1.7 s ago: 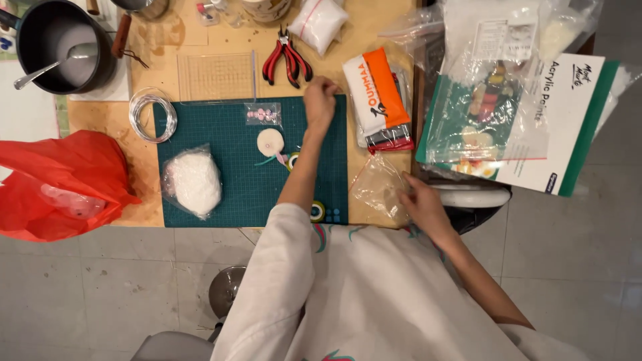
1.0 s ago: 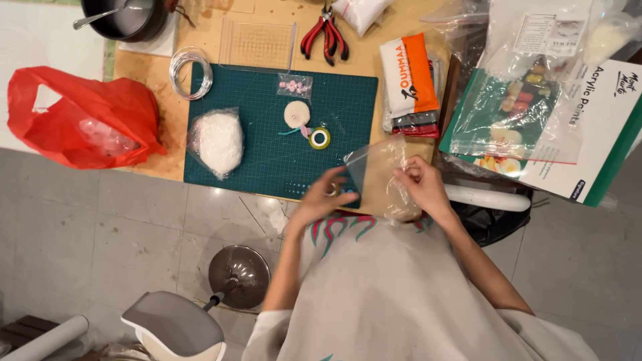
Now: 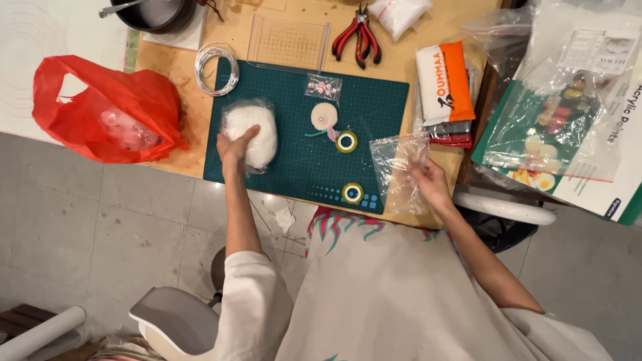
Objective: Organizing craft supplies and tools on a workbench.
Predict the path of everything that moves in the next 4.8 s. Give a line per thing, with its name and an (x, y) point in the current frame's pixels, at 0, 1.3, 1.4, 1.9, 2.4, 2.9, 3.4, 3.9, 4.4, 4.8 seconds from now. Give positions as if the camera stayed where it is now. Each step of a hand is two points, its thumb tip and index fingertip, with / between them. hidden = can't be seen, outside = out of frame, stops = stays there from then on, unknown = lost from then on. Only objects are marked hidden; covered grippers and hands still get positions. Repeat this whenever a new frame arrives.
small clear zip bag: (399, 172) (499, 181) (497, 182) (488, 184) (491, 180) (517, 198) (561, 246) (532, 250) (509, 222) (421, 190)
plastic-wrapped white clay lump: (250, 135) (503, 197) (498, 198) (494, 197) (496, 193) (516, 212) (548, 254) (522, 259) (506, 233) (416, 195)
left hand: (258, 129)/(233, 127) (348, 123)/(352, 120) (349, 125)/(355, 116) (389, 145)/(389, 144) (361, 195)/(361, 190) (397, 203)/(402, 197) (398, 216)/(402, 207) (390, 219)/(401, 211) (348, 212)/(353, 206) (346, 193)/(339, 173)
right hand: (411, 167)/(408, 159) (527, 177)/(494, 157) (529, 180)/(496, 160) (528, 183)/(496, 162) (530, 181)/(495, 166) (553, 199)/(520, 182) (582, 263)/(554, 241) (558, 269)/(533, 245) (540, 235)/(513, 215) (437, 192)/(428, 178)

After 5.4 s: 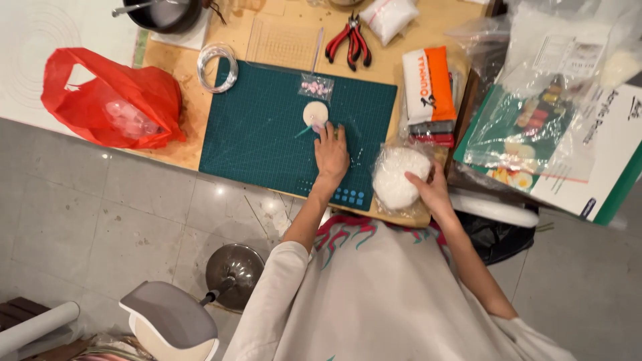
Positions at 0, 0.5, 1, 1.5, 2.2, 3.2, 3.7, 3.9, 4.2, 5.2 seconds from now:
plastic-wrapped white clay lump: (400, 178) (399, 178) (393, 174) (411, 169) stops
green and white acrylic paints box: (557, 140) (557, 140) (557, 140) (554, 142) (565, 134) hidden hidden hidden hidden outside
large labeled zip bag of white wax: (542, 90) (542, 90) (542, 90) (542, 90) (558, 56) outside (584, 90) (596, 63) stops
left hand: (343, 150)/(342, 126) (345, 146)/(347, 142) (254, 139)/(248, 124) (381, 99)/(389, 77) (508, 86)/(540, 62) outside (565, 129)/(582, 101) (505, 34)/outside (535, 56)/(539, 40) outside
right hand: (407, 175)/(426, 158) (400, 179)/(422, 146) (400, 158)/(408, 146) (562, 161)/(593, 159) (623, 112)/(601, 94) unknown

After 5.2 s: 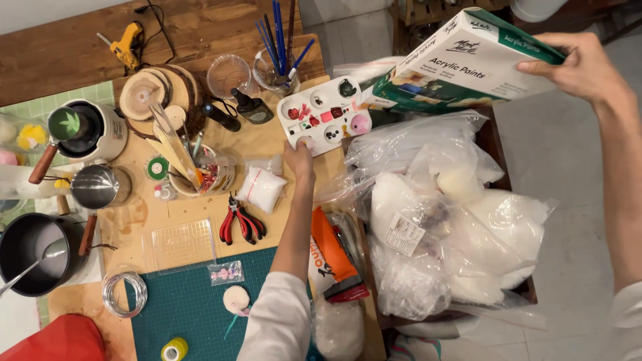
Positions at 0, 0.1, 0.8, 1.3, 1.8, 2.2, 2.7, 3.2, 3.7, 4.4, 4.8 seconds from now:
green and white acrylic paints box: (461, 65) (452, 66) (441, 67) (438, 64) (452, 39) (429, 75) (456, 65) (458, 71) (427, 91) (429, 92) (407, 90)
white paint palette: (324, 115) (318, 116) (309, 113) (309, 113) (309, 113) (309, 113) (309, 113) (309, 113) (309, 113) (312, 104) (284, 54)
left hand: (303, 142)/(298, 137) (301, 143)/(287, 137) (367, 112)/(359, 96) (373, 112)/(362, 103) (395, 50)/(380, 46) (437, 9)/outside (401, 23)/(392, 19) (385, 68)/(382, 78) (373, 92)/(372, 86) (302, 113)/(298, 112) (275, 82)/(273, 78)
right hand: (520, 68)/(523, 50) (512, 66)/(516, 52) (487, 66)/(493, 49) (492, 77)/(497, 67) (511, 34)/(509, 21) (452, 86)/(431, 90) (491, 85)/(463, 93) (547, 51)/(533, 47) (453, 96)/(451, 75) (442, 97)/(433, 78) (404, 96)/(393, 78)

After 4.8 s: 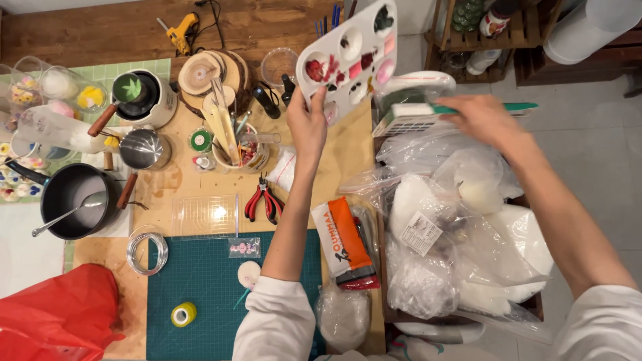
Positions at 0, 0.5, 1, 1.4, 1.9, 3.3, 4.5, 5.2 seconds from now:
small yellow tape roll: (183, 315) (183, 315) (183, 315) (183, 315) (183, 315) (183, 315) (164, 309) outside
small yellow tape roll: (188, 312) (188, 312) (188, 312) (188, 312) (188, 312) (188, 312) hidden outside
green and white acrylic paints box: (451, 116) (437, 103) (437, 103) (437, 103) (437, 103) (437, 103) hidden hidden
white paint palette: (348, 62) (286, 19) outside (295, 0) (345, 51) (285, 118) hidden hidden
glass jar of paintbrushes: (329, 75) (329, 75) (329, 75) (315, 38) (343, 90) (309, 137) hidden hidden
left hand: (324, 89)/(322, 84) (235, 24)/(252, 23) outside outside (347, 27)/(352, 16) (276, 295)/(300, 282) (191, 318)/(177, 292) outside
right hand: (446, 121)/(437, 102) (416, 93)/(420, 79) (339, 67)/(345, 62) (340, 63)/(337, 67) (366, 103)/(362, 105) (288, 351)/(265, 323) outside outside

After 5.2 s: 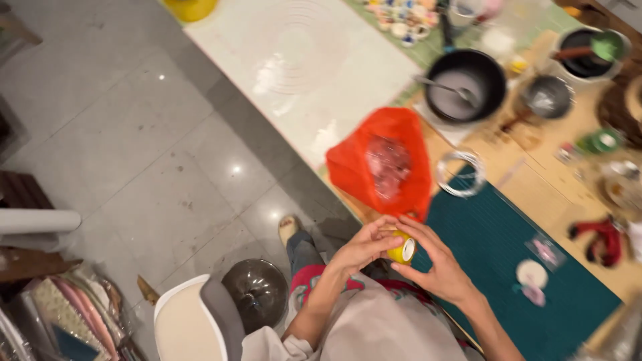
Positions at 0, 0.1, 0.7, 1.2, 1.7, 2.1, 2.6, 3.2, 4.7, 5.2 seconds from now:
small yellow tape roll: (404, 249) (366, 224) (185, 93) outside outside outside outside outside outside outside
small yellow tape roll: (396, 247) (360, 222) (198, 98) (178, 2) outside outside outside outside hidden hidden
large yellowish packing tape roll: (191, 6) (191, 6) (191, 6) (191, 6) (200, 17) outside outside outside outside outside
left hand: (398, 237)/(404, 226) (365, 219)/(370, 204) (197, 109)/(203, 91) (177, 8)/outside outside outside outside outside outside outside
right hand: (393, 267)/(399, 223) (358, 243)/(361, 202) (184, 122)/(197, 85) (206, 54)/(218, 49) (209, 23)/(229, 16) outside outside outside outside outside

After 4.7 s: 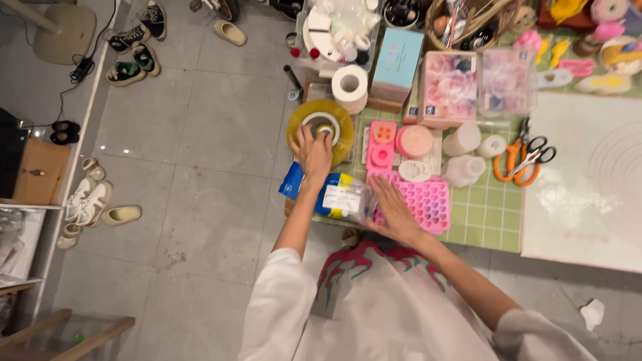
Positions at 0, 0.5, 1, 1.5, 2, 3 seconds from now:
small yellow tape roll: (324, 132) (313, 120) stops
blue and yellow packets: (331, 195) (316, 175) stops
long-handled broom and dustpan: (294, 88) (294, 88) (290, 97) (250, 126) (249, 127) (215, 68)
left hand: (329, 135)/(323, 130) (246, 90)/(251, 94) (305, 91)/(307, 98) (255, 124)/(262, 121) (252, 119)/(256, 114) (260, 46)/(270, 65)
right hand: (363, 223)/(372, 179) (379, 173)/(375, 157) (258, 162)/(256, 158) (229, 184)/(228, 179) (261, 254)/(259, 248) (262, 151)/(284, 136)

